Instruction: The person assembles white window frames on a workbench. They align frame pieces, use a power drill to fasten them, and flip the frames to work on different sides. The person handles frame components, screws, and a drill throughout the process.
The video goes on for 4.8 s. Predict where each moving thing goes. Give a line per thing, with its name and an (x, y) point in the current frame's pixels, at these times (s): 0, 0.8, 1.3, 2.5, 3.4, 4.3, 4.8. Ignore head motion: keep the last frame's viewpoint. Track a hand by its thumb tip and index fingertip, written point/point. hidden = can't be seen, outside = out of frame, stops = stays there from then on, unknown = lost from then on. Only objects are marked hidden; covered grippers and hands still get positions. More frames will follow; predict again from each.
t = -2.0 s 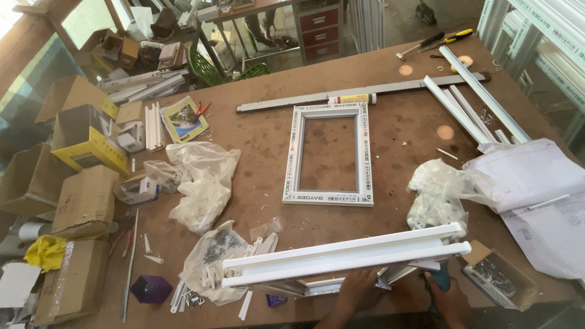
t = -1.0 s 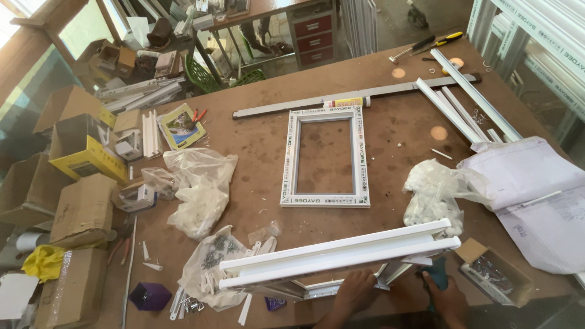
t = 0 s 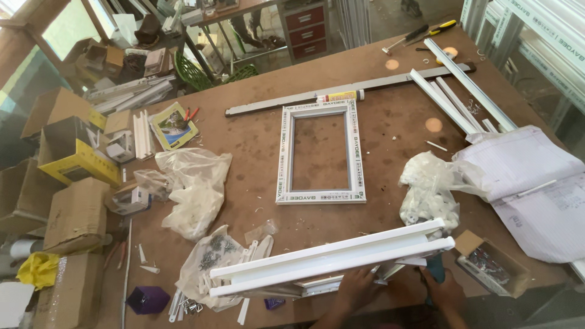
large white window frame: (333, 266) (326, 266) (343, 256) (246, 253) (361, 278) (349, 275) (355, 276)
teal power drill: (434, 270) (434, 264) (438, 265) (422, 269) stops
left hand: (382, 288)/(377, 272) (376, 290)/(380, 271) (350, 265)/(321, 221) (182, 276)/(161, 277) (289, 291)/(282, 292) (279, 298)/(278, 291) (284, 310)/(281, 290)
right hand: (419, 265)/(435, 271) (423, 264)/(440, 270) (429, 269)/(447, 274) (346, 252)/(347, 243) (435, 267)/(448, 256) (431, 266)/(448, 254) (448, 295)/(454, 288)

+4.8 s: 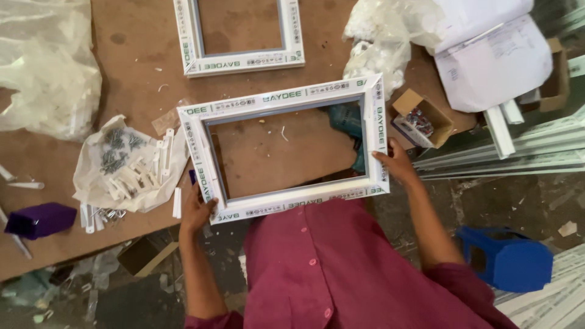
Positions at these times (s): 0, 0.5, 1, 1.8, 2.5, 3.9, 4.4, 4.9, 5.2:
large white window frame: (287, 151) (304, 151) (292, 153) (280, 157) (299, 156) (301, 166) stops
left hand: (216, 199)/(207, 180) (222, 201)/(206, 179) (215, 187)/(208, 184) (204, 171)/(200, 185) (211, 164)/(206, 176) (211, 166)/(204, 182) stops
right hand: (376, 152)/(380, 144) (377, 155)/(384, 149) (370, 155)/(378, 152) (363, 132)/(374, 151) (370, 137)/(374, 140) (373, 145)/(376, 147) stops

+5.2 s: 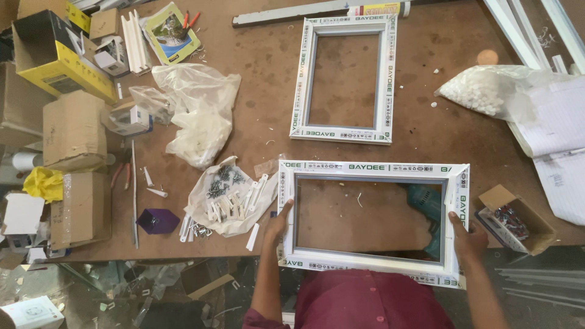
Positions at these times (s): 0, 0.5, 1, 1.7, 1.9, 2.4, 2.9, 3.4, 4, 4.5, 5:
large white window frame: (370, 221) (370, 219) (372, 219) (364, 204) (371, 208) (364, 207) (346, 205) (346, 203) (349, 206) (376, 209) (372, 220)
left hand: (290, 202)/(281, 220) (292, 201)/(282, 219) (293, 199)/(280, 209) (289, 216)/(276, 205) (292, 222)/(287, 216) (290, 223)/(286, 215) (281, 245)/(276, 219) (282, 247)/(276, 217) (284, 241)/(278, 225) (293, 244)/(287, 224) (293, 245)/(288, 225)
right hand: (450, 215)/(454, 225) (451, 214)/(454, 226) (454, 218)/(456, 226) (452, 225)/(458, 224) (453, 231)/(462, 230) (449, 232)/(458, 230) (439, 238)/(447, 230) (437, 250)/(446, 241) (441, 247)/(446, 246) (455, 248)/(463, 251) (448, 248)/(454, 259)

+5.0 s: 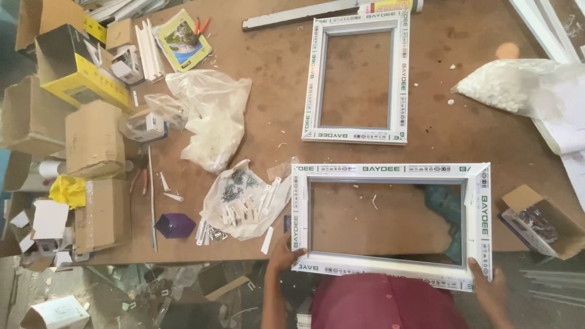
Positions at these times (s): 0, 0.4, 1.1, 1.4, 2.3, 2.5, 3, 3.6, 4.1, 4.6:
large white window frame: (387, 225) (388, 224) (386, 223) (387, 220) (366, 211) (369, 212) (386, 215) (381, 214) stops
left hand: (306, 251)/(301, 231) (307, 239)/(302, 227) (306, 218)/(299, 222) (306, 222)/(300, 222) (298, 214)/(291, 228) (299, 214)/(289, 221) (305, 211)/(296, 232) (305, 213)/(295, 228) (301, 215)/(296, 224) (301, 213)/(295, 222)
right hand: (468, 254)/(475, 265) (464, 252)/(475, 265) (467, 231)/(483, 231) (469, 234)/(482, 230) (459, 212)/(469, 223) (463, 214)/(471, 224) (473, 216)/(481, 225) (473, 217)/(478, 226) (470, 214)/(477, 225) (468, 217)/(474, 227)

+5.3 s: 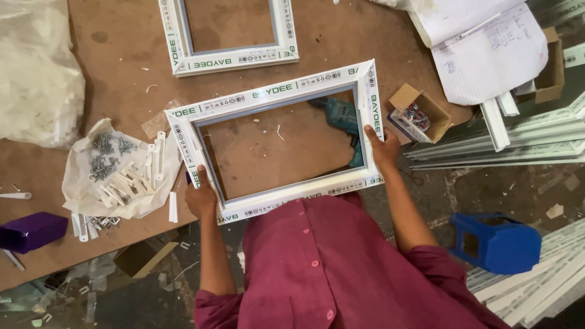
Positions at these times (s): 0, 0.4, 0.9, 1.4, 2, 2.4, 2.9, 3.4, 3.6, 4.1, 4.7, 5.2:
large white window frame: (279, 145) (283, 147) (297, 141) (296, 143) (282, 144) (282, 145) (294, 146) (304, 154) stops
left hand: (202, 166)/(202, 182) (204, 165)/(203, 179) (210, 162)/(211, 175) (213, 165)/(212, 179) (204, 165)/(205, 179) (204, 164)/(205, 179) (208, 165)/(193, 167) (212, 170)/(209, 176) (213, 171)/(211, 180) stops
right hand: (366, 128)/(371, 136) (368, 129)/(373, 137) (375, 127)/(379, 133) (378, 130)/(382, 136) (368, 125)/(373, 134) (373, 125)/(375, 134) (387, 124)/(383, 131) (389, 131)/(385, 144) (388, 130)/(385, 142) (389, 129)/(385, 146) stops

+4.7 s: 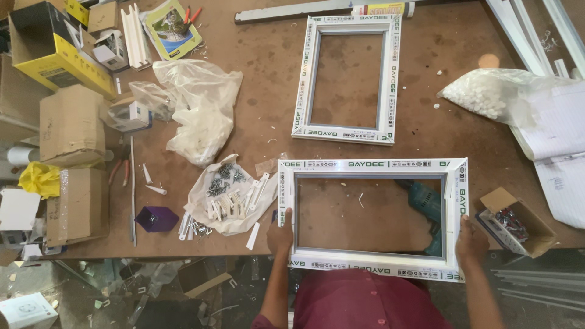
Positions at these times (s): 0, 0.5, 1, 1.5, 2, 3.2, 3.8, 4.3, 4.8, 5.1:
large white window frame: (371, 217) (372, 217) (372, 216) (373, 216) (372, 216) (372, 205) (370, 214) (365, 209) (343, 204) (369, 208)
left hand: (290, 210)/(285, 218) (291, 209)/(285, 217) (291, 209)/(286, 217) (291, 209)/(286, 217) (291, 208)/(285, 216) (288, 204)/(284, 219) (288, 206)/(284, 216) (286, 207)/(271, 203) (276, 202)/(270, 214) (277, 204)/(277, 210)
right hand: (465, 214)/(459, 231) (466, 215)/(458, 232) (466, 215)/(460, 231) (466, 213)/(460, 233) (465, 213)/(458, 229) (465, 204)/(457, 214) (463, 209)/(459, 212) (460, 209)/(456, 216) (444, 209)/(443, 225) (459, 218)/(458, 231)

